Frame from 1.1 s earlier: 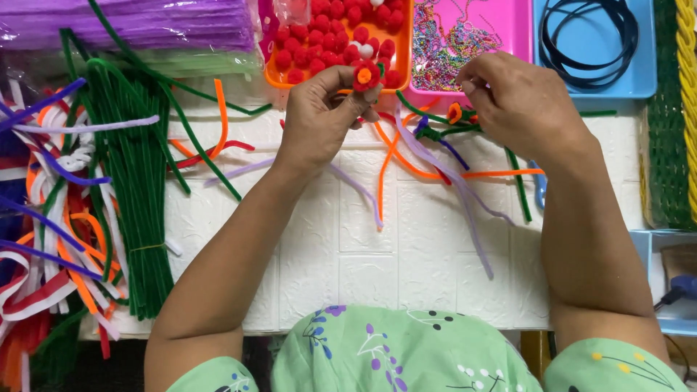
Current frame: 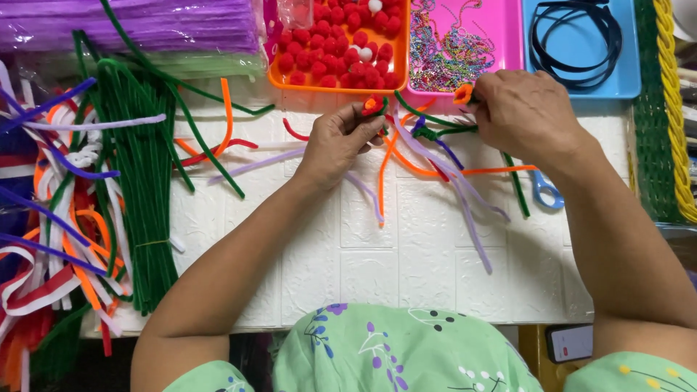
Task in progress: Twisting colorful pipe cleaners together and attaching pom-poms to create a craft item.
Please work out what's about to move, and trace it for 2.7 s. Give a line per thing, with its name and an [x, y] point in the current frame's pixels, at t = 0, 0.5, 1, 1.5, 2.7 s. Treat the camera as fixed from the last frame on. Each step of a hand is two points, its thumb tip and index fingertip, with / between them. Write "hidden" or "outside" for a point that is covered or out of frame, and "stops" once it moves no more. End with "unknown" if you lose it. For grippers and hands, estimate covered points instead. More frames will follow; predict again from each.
red pipe cleaner flower with orange center: [372, 106] [372, 109] [369, 108] [353, 107] [364, 106]
orange and red pipe cleaner flower: [465, 94] [434, 123] [434, 98] [432, 86] hidden
blue pipe cleaner flower with green stem: [425, 131] [425, 131] [415, 114] [370, 103] [412, 97]
left hand: [384, 120]/[382, 112] [383, 123]/[384, 117] [380, 118]/[384, 116] [375, 122]/[364, 107] [380, 123]/[373, 113]
right hand: [476, 110]/[485, 106] [451, 148]/[452, 134] [436, 134]/[454, 133] [421, 118]/[457, 126] [426, 127]/[436, 135]

